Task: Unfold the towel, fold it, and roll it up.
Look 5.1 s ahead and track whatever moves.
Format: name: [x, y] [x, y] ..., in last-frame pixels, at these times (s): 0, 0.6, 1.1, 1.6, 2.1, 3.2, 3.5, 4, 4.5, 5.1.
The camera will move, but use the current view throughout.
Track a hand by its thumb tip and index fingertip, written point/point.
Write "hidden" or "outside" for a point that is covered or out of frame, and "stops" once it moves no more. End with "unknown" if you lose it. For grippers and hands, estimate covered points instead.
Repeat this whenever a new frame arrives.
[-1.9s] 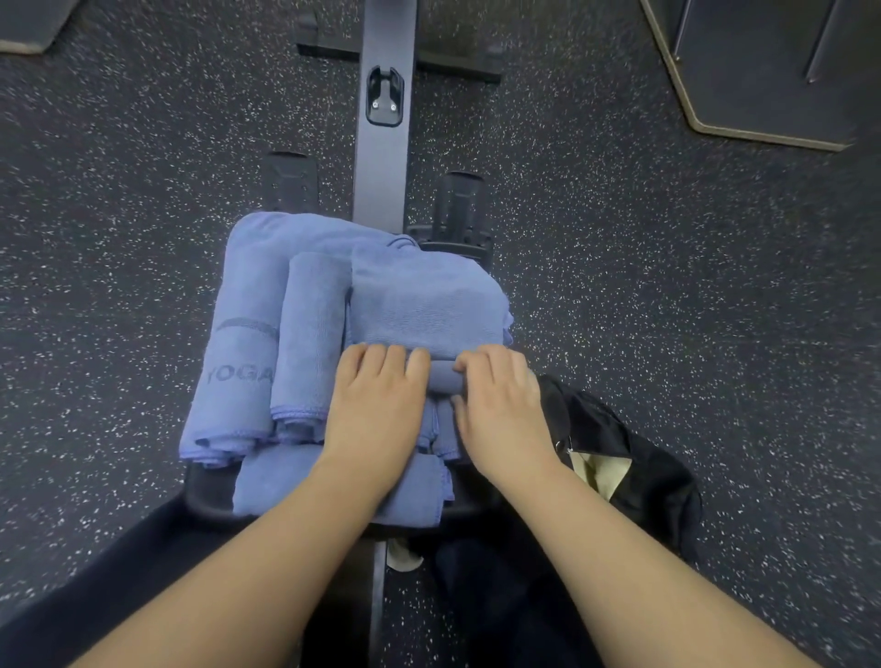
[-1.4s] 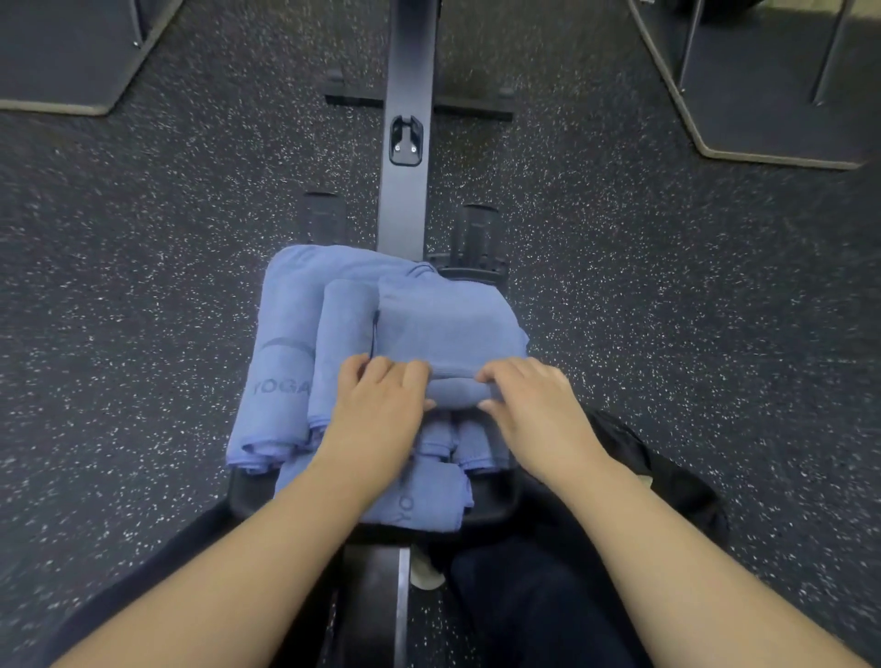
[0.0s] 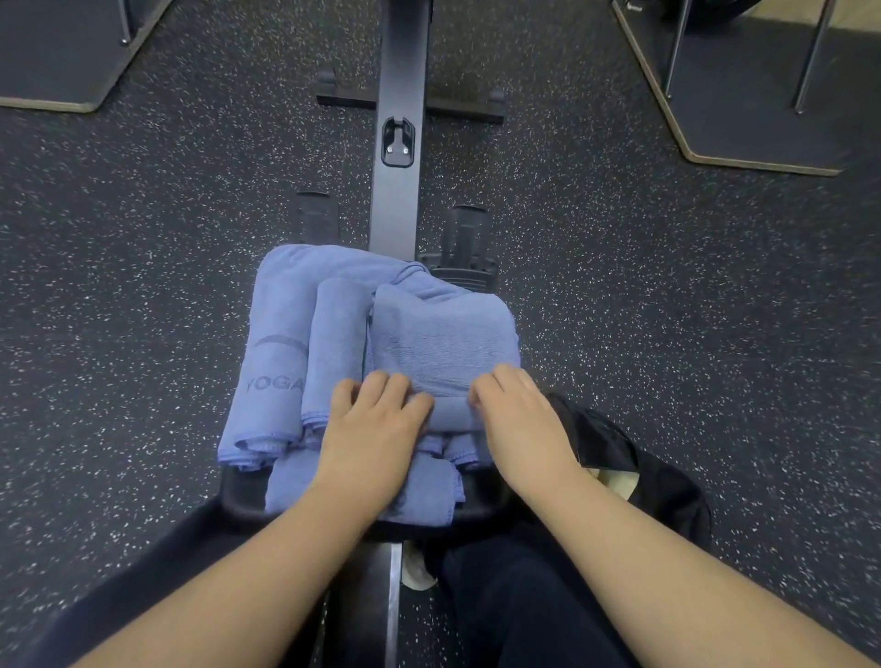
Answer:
blue microfiber towel: [443, 362] [442, 360] [445, 363] [447, 378] [445, 374] [449, 362] [447, 361] [449, 353] [450, 388] [452, 404]
left hand: [404, 416]/[408, 410] [411, 406]/[419, 393] [399, 399]/[410, 396] [422, 394]/[413, 401] [419, 385]/[405, 393] [405, 381]/[413, 375] [409, 369]/[413, 370] [382, 387]/[404, 361] [398, 419]/[415, 396] [417, 440]/[422, 408]
right hand: [491, 419]/[482, 409] [486, 419]/[472, 402] [469, 397]/[467, 393] [463, 395]/[468, 393] [478, 430]/[473, 407] [464, 398]/[471, 375] [482, 382]/[469, 363] [475, 378]/[470, 355] [481, 451]/[481, 413] [473, 424]/[467, 398]

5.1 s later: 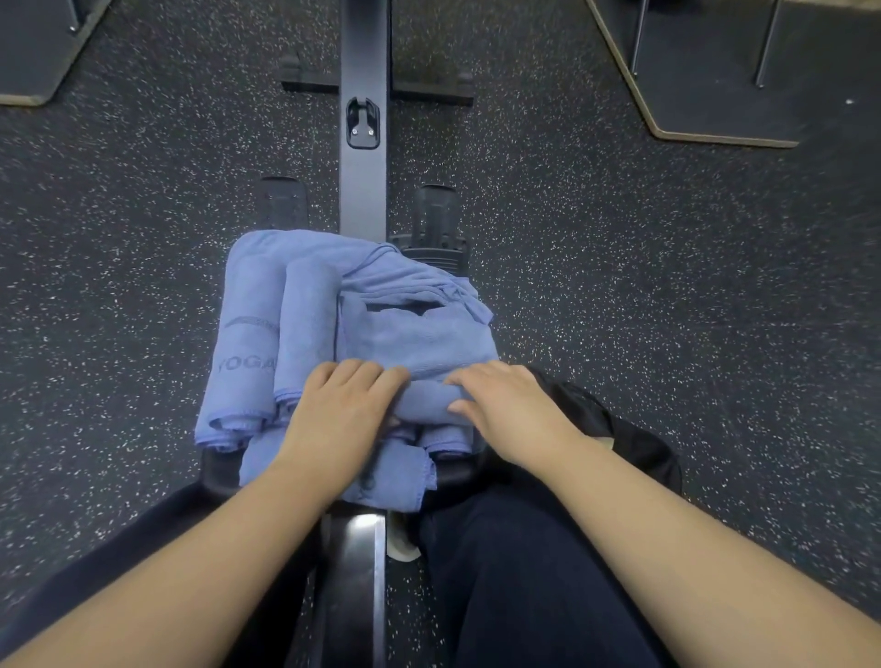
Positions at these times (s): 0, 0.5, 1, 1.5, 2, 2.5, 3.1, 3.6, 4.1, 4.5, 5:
blue microfiber towel: [424, 375] [430, 370] [437, 361] [433, 352] [422, 337] [397, 357] [368, 425] [368, 441] [371, 397] [373, 373] [372, 355]
left hand: [391, 410]/[395, 380] [398, 404]/[412, 386] [393, 409]/[409, 368] [401, 380]/[409, 332] [412, 358]/[410, 299] [414, 367]/[387, 285] [369, 450]/[417, 370] [367, 457]/[414, 395] [375, 417]/[408, 348] [382, 392]/[399, 325] [320, 361]/[334, 320]
right hand: [445, 392]/[439, 369] [456, 376]/[455, 377] [456, 382]/[455, 374] [459, 390]/[454, 359] [428, 346]/[437, 309] [417, 351]/[408, 332] [426, 356]/[378, 328] [416, 373]/[415, 373] [399, 336]/[436, 315] [379, 328]/[455, 279] [390, 299]/[421, 249]

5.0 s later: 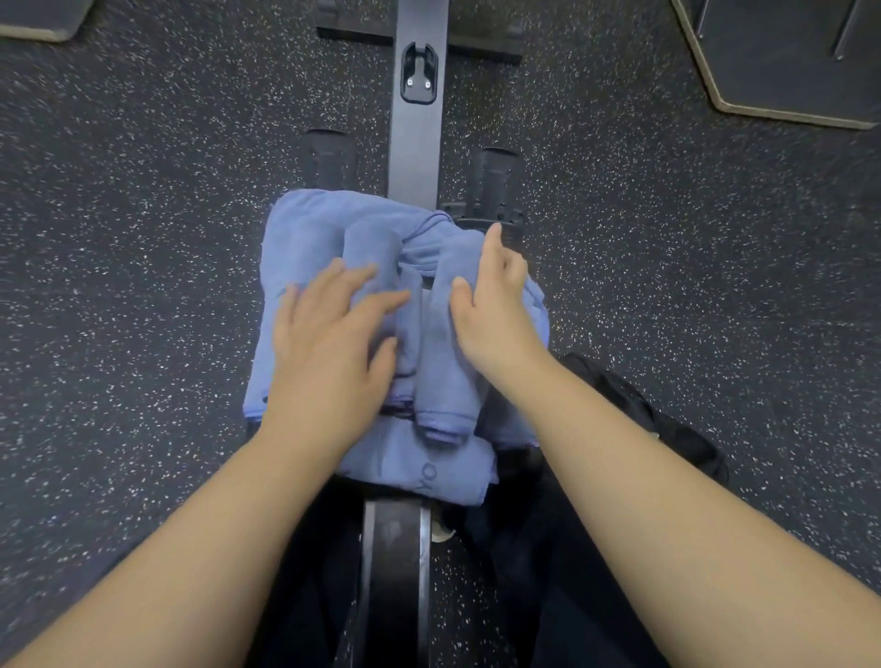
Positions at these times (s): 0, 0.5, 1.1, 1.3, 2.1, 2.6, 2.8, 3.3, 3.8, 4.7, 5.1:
blue microfiber towel: [453, 337] [432, 326] [423, 318] stops
left hand: [387, 340]/[402, 295] [415, 376]/[417, 326] [447, 452]/[450, 335] [425, 489]/[443, 334] [449, 447]/[434, 343] [457, 240]/[442, 197] [460, 238]/[429, 212] [454, 252]/[425, 241] [475, 290]/[457, 239] [339, 482]/[340, 410] [325, 463]/[343, 422]
right hand: [461, 274]/[497, 219] [427, 269]/[454, 227] [484, 433]/[474, 370] [474, 428]/[468, 366] [462, 401]/[465, 345] [461, 408]/[468, 340] [459, 410]/[470, 331] [452, 401]/[469, 323] [466, 398]/[469, 333] [461, 469]/[472, 400] [467, 447]/[474, 398]

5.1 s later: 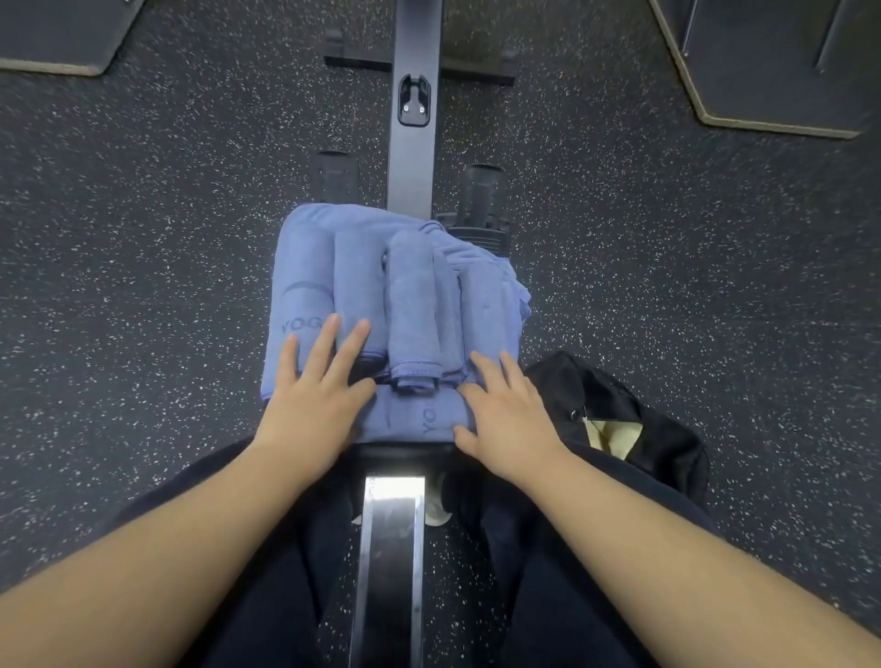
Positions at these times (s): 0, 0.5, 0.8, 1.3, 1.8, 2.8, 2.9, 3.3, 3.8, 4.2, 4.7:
blue microfiber towel: [380, 220] [380, 220] [380, 220] [380, 220] [380, 220] [373, 228] [372, 227] [370, 213] [365, 180] [406, 106] [468, 23]
left hand: [330, 439]/[345, 401] [363, 365]/[349, 306] [359, 368]/[376, 303] [335, 366]/[362, 330] [379, 291]/[371, 292] [376, 245]/[359, 210] [373, 240]/[356, 207] [372, 245]/[370, 213] [395, 232]/[395, 175] [388, 151]/[361, 81] outside
right hand: [453, 423]/[461, 382] [422, 394]/[415, 332] [408, 387]/[396, 334] [404, 386]/[394, 336] [452, 286]/[455, 249] [424, 238]/[419, 227] [419, 232]/[422, 230] [420, 193]/[428, 200] [409, 121]/[414, 135] [457, 9]/[462, 24] unknown

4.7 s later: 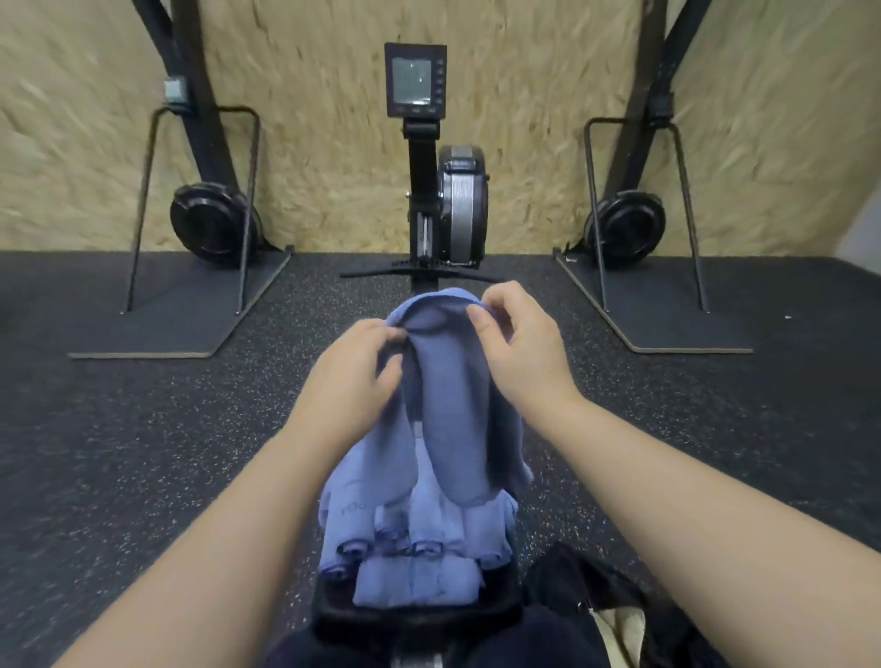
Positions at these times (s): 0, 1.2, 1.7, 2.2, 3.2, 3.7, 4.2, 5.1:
blue microfiber towel: [434, 402] [450, 658] outside outside outside outside outside outside
left hand: [392, 355]/[406, 336] [277, 561]/[268, 580] [385, 538]/[409, 459] [336, 551]/[359, 599] [170, 522]/[188, 529] [414, 642]/[457, 619] [343, 613]/[357, 654] outside
right hand: [474, 308]/[481, 320] [588, 436]/[600, 468] [432, 504]/[405, 525] [333, 615]/[333, 572] [461, 606]/[478, 644] outside [475, 663]/[483, 638] outside

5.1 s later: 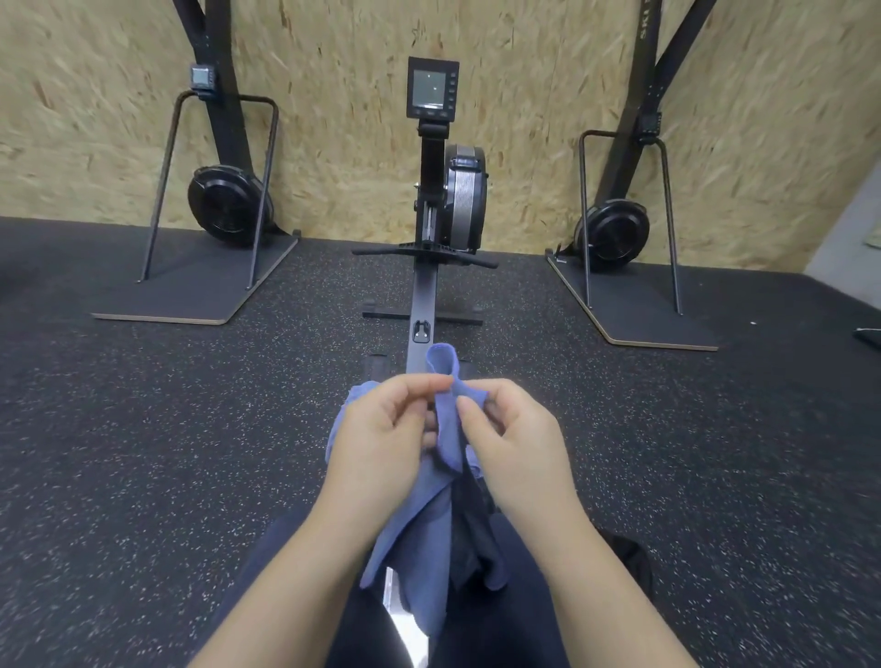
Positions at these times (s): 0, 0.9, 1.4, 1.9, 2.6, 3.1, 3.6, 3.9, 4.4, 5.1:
blue microfiber towel: [436, 503] [433, 515] [435, 522] [445, 516] [479, 432] [471, 411] [476, 434] [464, 428] [501, 469] [440, 506]
left hand: [423, 404]/[454, 387] [442, 403]/[447, 403] [450, 402]/[450, 407] [464, 378]/[470, 377] [333, 384]/[333, 384] [325, 315]/[314, 303] [340, 336]/[341, 340] [329, 308]/[315, 329] [401, 254]/[426, 266] [502, 284]/[494, 292]
right hand: [460, 402]/[449, 398] [456, 404]/[431, 398] [455, 404]/[435, 388] [497, 352]/[469, 348] [628, 285]/[600, 279] [641, 292]/[613, 292] [637, 291]/[605, 288] [639, 296]/[614, 300] [605, 249]/[611, 282] [491, 274]/[478, 284]

